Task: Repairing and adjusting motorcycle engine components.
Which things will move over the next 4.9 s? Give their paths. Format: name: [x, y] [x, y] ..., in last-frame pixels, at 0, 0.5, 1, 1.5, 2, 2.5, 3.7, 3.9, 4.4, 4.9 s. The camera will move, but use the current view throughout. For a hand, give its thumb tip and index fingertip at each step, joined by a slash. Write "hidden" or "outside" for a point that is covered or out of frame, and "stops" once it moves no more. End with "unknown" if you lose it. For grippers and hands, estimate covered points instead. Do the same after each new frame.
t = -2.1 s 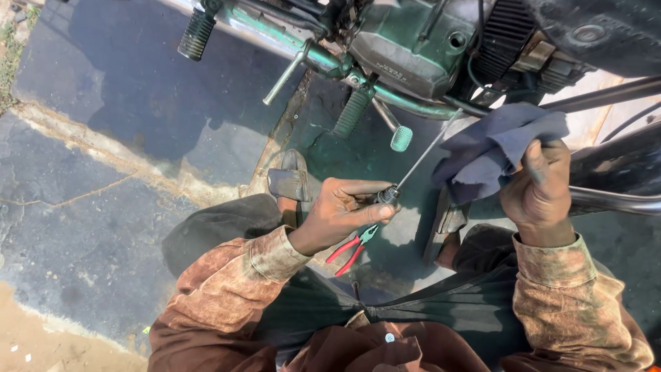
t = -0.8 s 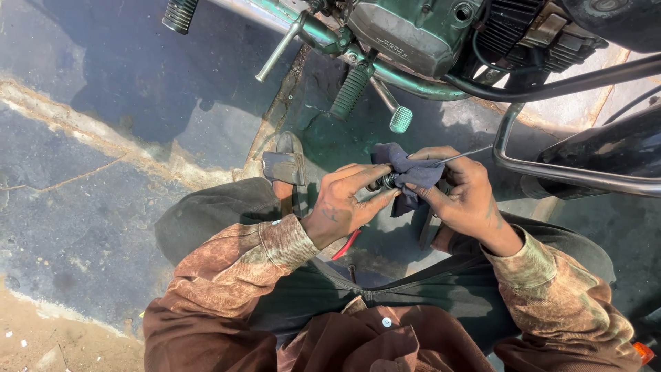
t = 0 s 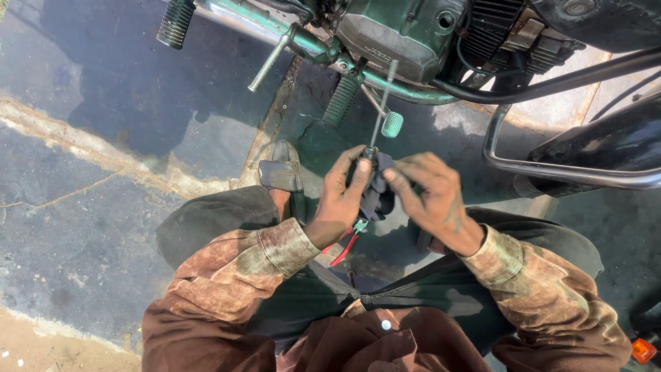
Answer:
oil dipstick with black cap: [370, 155] [379, 159] [385, 149] [383, 141] [384, 134] [388, 135] [384, 132] [381, 132] stops
dark blue cloth rag: [378, 188] [373, 189] [404, 143] [432, 38] [429, 23] [432, 25] [430, 8] [439, 28] [431, 22] [437, 19]
left hand: [367, 165]/[375, 155] [380, 171]/[379, 157] [382, 161]/[392, 147] [380, 148]/[391, 149] [384, 145]/[393, 145] [388, 146]/[396, 144] [384, 142]/[392, 140] [381, 142]/[389, 138] [383, 138]/[391, 136] [380, 135]/[389, 131]
right hand: [388, 177]/[390, 167] [408, 177]/[401, 152] [408, 152]/[416, 134] [447, 45]/[447, 25] [425, 39]/[429, 12] [444, 40]/[428, 24] [438, 23]/[432, 0] [440, 39]/[431, 23] [439, 38]/[427, 12] [442, 40]/[432, 12]

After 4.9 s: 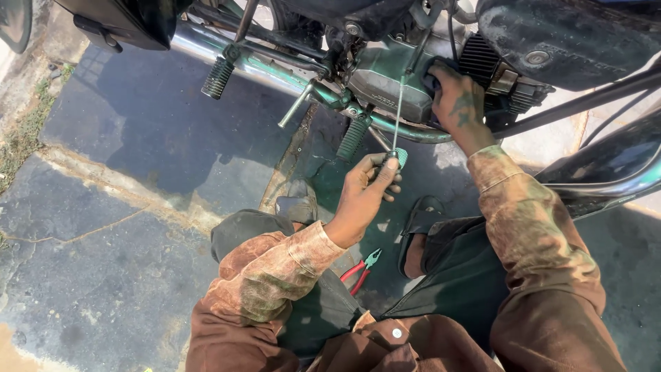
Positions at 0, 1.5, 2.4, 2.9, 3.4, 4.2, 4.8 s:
oil dipstick with black cap: [391, 157] [445, 83] [462, 57] [449, 71] [446, 76] stops
dark blue cloth rag: [435, 74] [399, 203] stops
left hand: [392, 163]/[399, 161] [424, 189]/[416, 181] [431, 205]/[421, 190] [432, 206]/[422, 191] [432, 207]/[423, 191] stops
right hand: [440, 90]/[431, 70] [443, 92]/[447, 71] [458, 61]/[464, 39] [445, 81]/[451, 61] [448, 87]/[448, 68] [442, 76]/[447, 66] [438, 65]/[448, 73]

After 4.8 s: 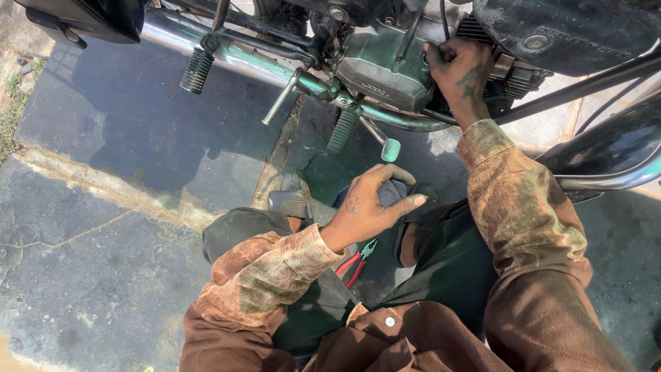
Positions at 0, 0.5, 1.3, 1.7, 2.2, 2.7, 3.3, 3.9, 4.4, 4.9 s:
dark blue cloth rag: [386, 194] [387, 193] [390, 194] [391, 194] [393, 195] [400, 190] [367, 137] [346, 102] hidden hidden
left hand: [422, 202]/[411, 184] [422, 203]/[411, 184] [424, 204]/[413, 186] [426, 205]/[415, 185] [428, 207]/[415, 187] [434, 204]/[422, 180] [414, 86]/[403, 53] [409, 88]/[406, 54] [418, 94]/[415, 60] [423, 87]/[417, 61]
right hand: [425, 46]/[436, 54] [435, 63]/[433, 34] [424, 68]/[431, 41] [420, 66]/[435, 47] [416, 64]/[436, 49] [416, 61]/[437, 60] [437, 62]/[431, 37] [436, 66]/[427, 42] [427, 68]/[428, 44] [421, 65]/[431, 55]

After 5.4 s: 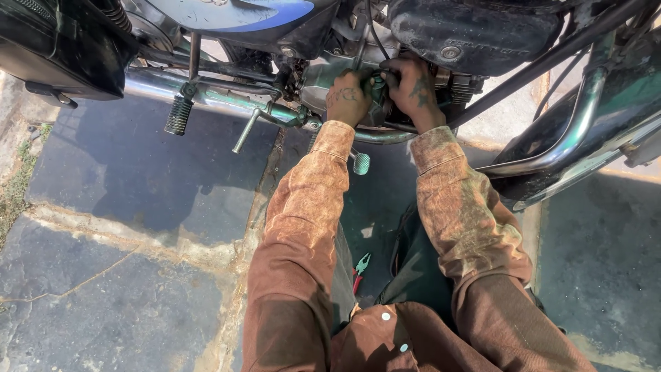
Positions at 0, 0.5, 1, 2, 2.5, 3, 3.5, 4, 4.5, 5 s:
left hand: [374, 82]/[372, 74] [376, 78]/[374, 73] [372, 75]/[370, 71] [371, 72]/[371, 69] [375, 75]/[373, 71] [372, 72]/[374, 55] [368, 76]/[372, 51] [371, 76]/[374, 55] [373, 75]/[380, 57] [376, 76]/[380, 56]
right hand: [383, 76]/[382, 66] [387, 74]/[383, 64] [384, 78]/[386, 68] [386, 80]/[389, 72] [387, 75]/[385, 66] [382, 90]/[385, 62] [386, 83]/[378, 67] [389, 79]/[379, 67] stops

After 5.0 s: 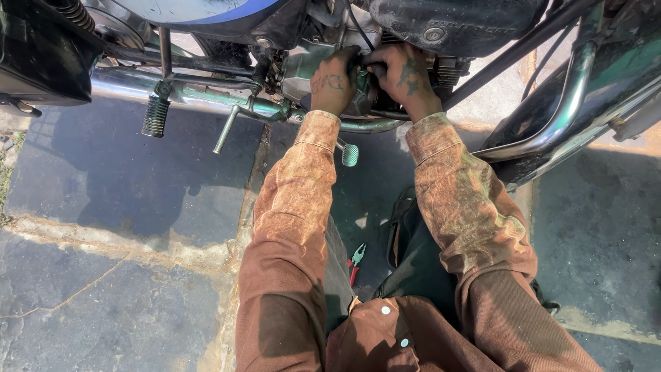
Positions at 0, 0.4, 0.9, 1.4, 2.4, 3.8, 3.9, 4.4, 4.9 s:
left hand: [357, 68]/[359, 47] [352, 64]/[358, 49] [358, 68]/[360, 39] [354, 75]/[358, 42] [353, 68]/[355, 40] [357, 64]/[354, 60] stops

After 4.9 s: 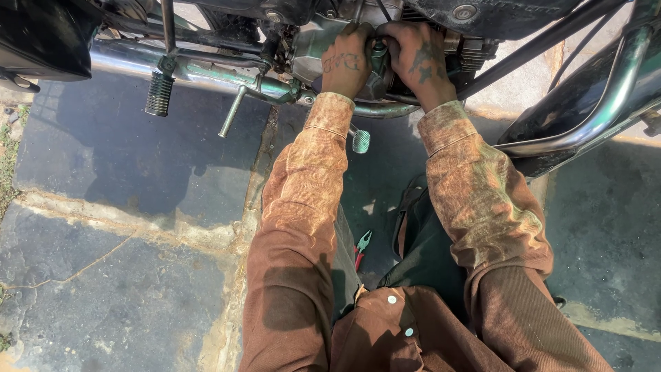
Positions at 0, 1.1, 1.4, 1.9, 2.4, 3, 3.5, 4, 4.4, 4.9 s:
right hand: [387, 38]/[380, 30] [385, 42]/[382, 33] [383, 44]/[382, 34] [381, 47]/[382, 28] [376, 44]/[385, 31] [389, 43]/[391, 37] [390, 51]/[384, 41] [391, 59]/[384, 29] [394, 57]/[385, 29] [396, 57]/[386, 31]

